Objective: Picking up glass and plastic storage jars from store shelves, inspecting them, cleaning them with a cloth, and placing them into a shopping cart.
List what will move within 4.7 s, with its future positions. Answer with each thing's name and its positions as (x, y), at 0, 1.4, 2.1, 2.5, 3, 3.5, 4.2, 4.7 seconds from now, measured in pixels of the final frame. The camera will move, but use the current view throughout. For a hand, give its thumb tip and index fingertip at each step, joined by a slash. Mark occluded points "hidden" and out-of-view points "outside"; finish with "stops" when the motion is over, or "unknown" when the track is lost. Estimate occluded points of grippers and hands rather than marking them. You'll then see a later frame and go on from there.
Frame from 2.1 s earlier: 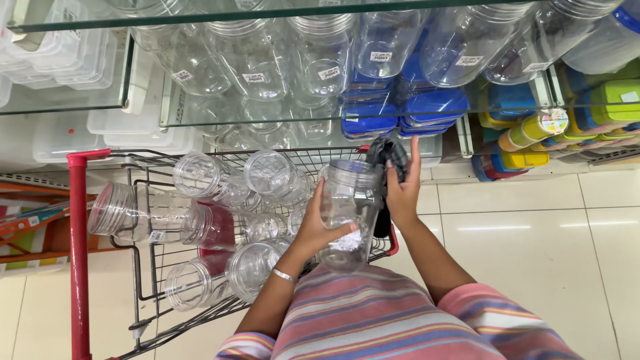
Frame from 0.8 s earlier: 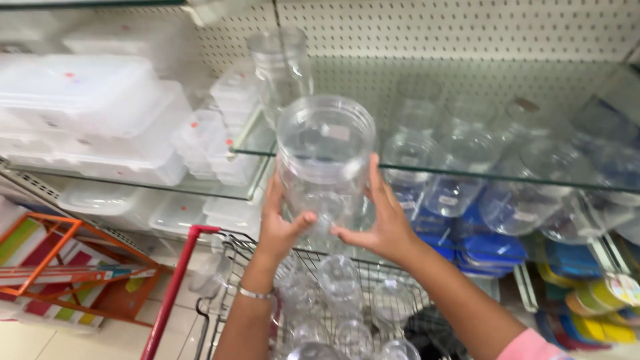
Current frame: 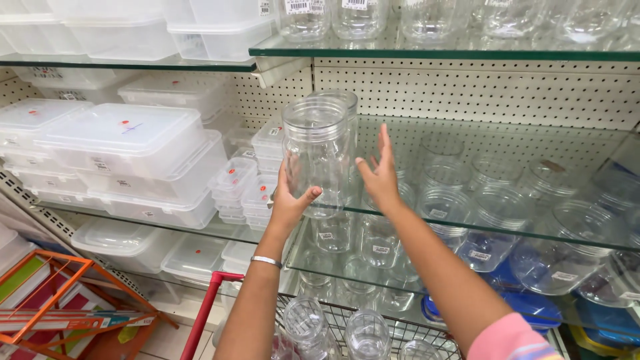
tall clear plastic jar: (317, 158) (321, 135) (321, 133) (324, 129) (333, 110) (334, 83) (332, 79) (336, 88)
clear plastic jar with lid: (342, 125) (376, 140) (376, 141) (382, 132) stops
left hand: (321, 190)/(287, 152) (321, 164)/(287, 147) (340, 176)/(288, 146) (313, 159)/(289, 148) (315, 137)/(311, 132) (327, 117)/(316, 111) (332, 114)/(316, 103) (327, 153)/(320, 143)
right hand: (354, 159)/(385, 127) (380, 177)/(409, 138) (374, 180)/(410, 137) (339, 192)/(342, 172) (327, 164)/(350, 139) (334, 142)/(350, 117) (331, 132)/(350, 109) (329, 158)/(327, 153)

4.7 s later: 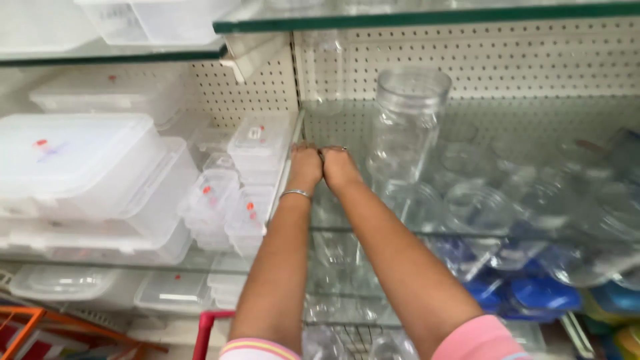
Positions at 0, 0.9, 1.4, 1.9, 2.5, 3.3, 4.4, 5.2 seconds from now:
tall clear jar with barcode label: hidden (375, 339) (428, 347) outside outside outside outside outside
left hand: (319, 149)/(309, 137) (363, 348)/(343, 318) (410, 350)/(395, 310) (442, 348)/(430, 322) (415, 358)/(429, 355) outside/(411, 344) outside/(457, 354) outside
right hand: (325, 158)/(320, 152) outside/(388, 310) (434, 351)/(439, 303) (503, 342)/(487, 329) outside outside (521, 359)/outside outside

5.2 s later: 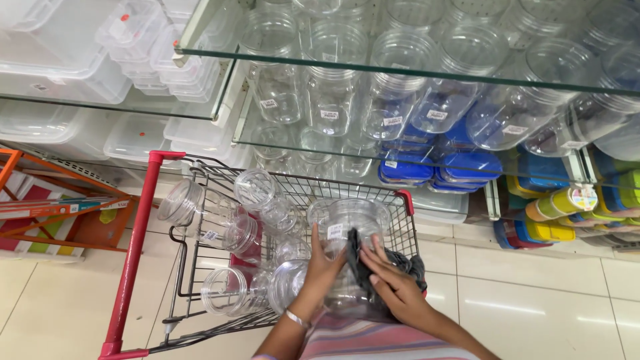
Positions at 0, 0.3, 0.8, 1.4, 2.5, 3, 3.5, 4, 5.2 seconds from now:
tall clear jar with barcode label: (352, 255) (373, 250) (358, 252) (398, 255) (285, 127) (267, 8) outside outside outside
dark plaid cloth: (385, 268) (389, 218) (375, 237) (412, 241) (422, 240) stops
left hand: (351, 248)/(313, 222) (346, 249)/(347, 223) (324, 229)/(353, 220) (389, 244)/(368, 231) (319, 170)/(219, 117) (314, 63)/(207, 19) (375, 27)/outside (368, 26)/outside (268, 4)/outside
right hand: (373, 278)/(361, 255) (403, 210)/(388, 192) (391, 234)/(376, 215) (424, 240)/(422, 227) (345, 43)/outside (345, 29)/outside (399, 49)/outside (403, 44)/outside (286, 35)/outside

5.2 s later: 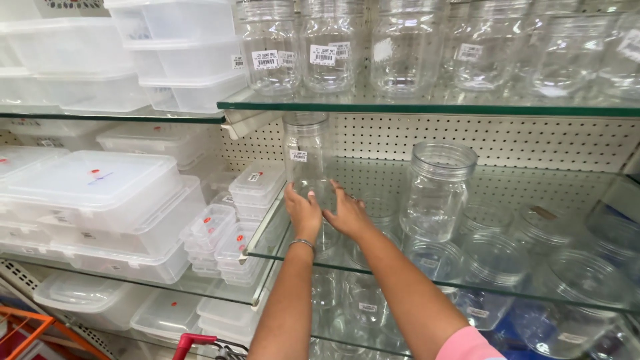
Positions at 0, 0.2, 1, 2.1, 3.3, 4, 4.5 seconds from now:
left hand: (311, 192)/(289, 182) (313, 192)/(288, 178) (317, 190)/(291, 176) outside outside outside outside
right hand: (323, 213)/(336, 177) (316, 209)/(324, 181) (319, 200)/(318, 180) outside outside outside outside

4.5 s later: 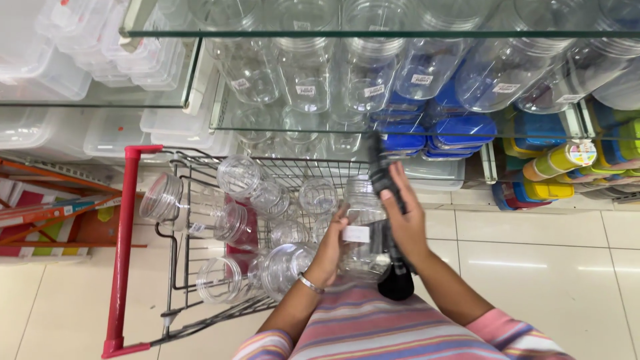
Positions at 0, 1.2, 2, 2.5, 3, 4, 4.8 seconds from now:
small clear jar with white label: (364, 228) (351, 233) (359, 186) (390, 228) (397, 193) outside outside
dark plaid cloth: (388, 215) (375, 212) (396, 259) (403, 207) (408, 214) stops
left hand: (346, 217)/(346, 202) (332, 226)/(342, 201) (378, 215)/(339, 183) (391, 241)/(369, 214) (393, 217)/(363, 178) outside (432, 58)/(442, 42)
right hand: (385, 193)/(393, 167) (374, 196)/(370, 170) (408, 206)/(390, 221) (407, 215)/(413, 200) (394, 229)/(417, 191) outside (488, 36)/(489, 22)

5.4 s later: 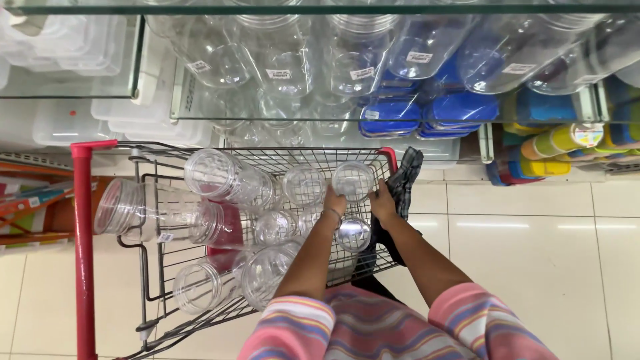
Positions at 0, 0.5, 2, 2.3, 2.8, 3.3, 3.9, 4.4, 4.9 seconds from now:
wide clear plastic jar: (353, 183) (351, 190) (338, 220) (330, 215) (339, 247) (329, 246) (352, 263) (360, 269) (326, 240)
dark plaid cloth: (400, 195) (400, 195) (394, 194) (385, 229) (386, 209) (366, 218) (380, 188) (388, 191) (354, 213)
left hand: (343, 194)/(333, 183) (344, 197)/(337, 191) (324, 202)/(295, 183) (297, 198)/(296, 181) (298, 239)/(301, 202) (291, 241)/(296, 198) (339, 259)/(309, 200) (359, 273)/(319, 207) (297, 252)/(275, 207)
right hand: (369, 192)/(380, 179) (367, 188)/(372, 188) (397, 201)/(404, 200) (399, 248)/(396, 248) (393, 185)/(368, 183) (352, 270)/(369, 263) (381, 176)/(386, 185) (367, 164)/(363, 176) (360, 198)/(345, 185)

